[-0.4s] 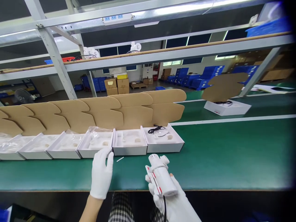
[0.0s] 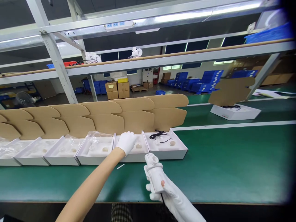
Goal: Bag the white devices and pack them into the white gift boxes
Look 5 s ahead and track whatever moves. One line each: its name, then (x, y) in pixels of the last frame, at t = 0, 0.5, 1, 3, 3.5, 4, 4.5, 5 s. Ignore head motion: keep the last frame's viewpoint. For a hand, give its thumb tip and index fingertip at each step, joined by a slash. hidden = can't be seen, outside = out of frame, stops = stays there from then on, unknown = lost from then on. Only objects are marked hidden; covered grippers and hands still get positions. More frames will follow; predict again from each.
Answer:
white device with red pads and black cord: (155, 175) (146, 177) (149, 175) hidden hidden (223, 144) (219, 207) (189, 200)
white gift box with brown lid: (165, 144) (165, 144) (165, 144) hidden hidden (260, 123) stops
white gift box with brown lid: (133, 147) (133, 147) (133, 147) (133, 147) (133, 147) (134, 140) (137, 147) (134, 146)
clear plastic bag: (133, 139) (133, 147) (129, 153) hidden hidden (144, 159) (150, 137) (142, 141)
left hand: (136, 140)/(134, 139) (141, 154)/(139, 153) (132, 172)/(132, 174) unknown
right hand: (160, 175)/(150, 168) (143, 181)/(150, 171) (156, 167)/(141, 177) unknown

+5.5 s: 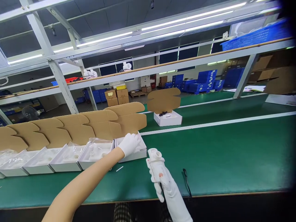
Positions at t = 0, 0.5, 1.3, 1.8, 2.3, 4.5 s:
white device with red pads and black cord: (157, 166) (149, 167) (150, 164) (150, 161) (145, 162) (130, 142)
clear plastic bag: (137, 144) (144, 148) (144, 151) (149, 156) (146, 162) (130, 142)
left hand: (139, 146)/(137, 143) (143, 145)/(141, 148) (135, 161)/(136, 162) (139, 171)/(140, 174) (137, 172)/(141, 173) (125, 151)/(126, 150)
right hand: (157, 171)/(152, 171) (148, 173)/(152, 160) (158, 163)/(150, 173) (158, 163)/(148, 166) (138, 169)/(150, 157) (135, 141)/(132, 141)

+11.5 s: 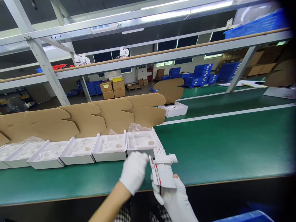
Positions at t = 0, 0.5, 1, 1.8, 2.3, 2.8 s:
white device with red pads and black cord: (163, 168) (163, 174) (162, 179) (161, 171) (161, 163) hidden
clear plastic bag: (139, 131) (140, 129) (155, 155) (153, 157) (161, 157) hidden
left hand: (145, 154)/(146, 160) (138, 131)/(134, 131) (151, 155)/(149, 158) (144, 166)/(145, 168) (146, 176)/(150, 178) (146, 180)/(146, 178)

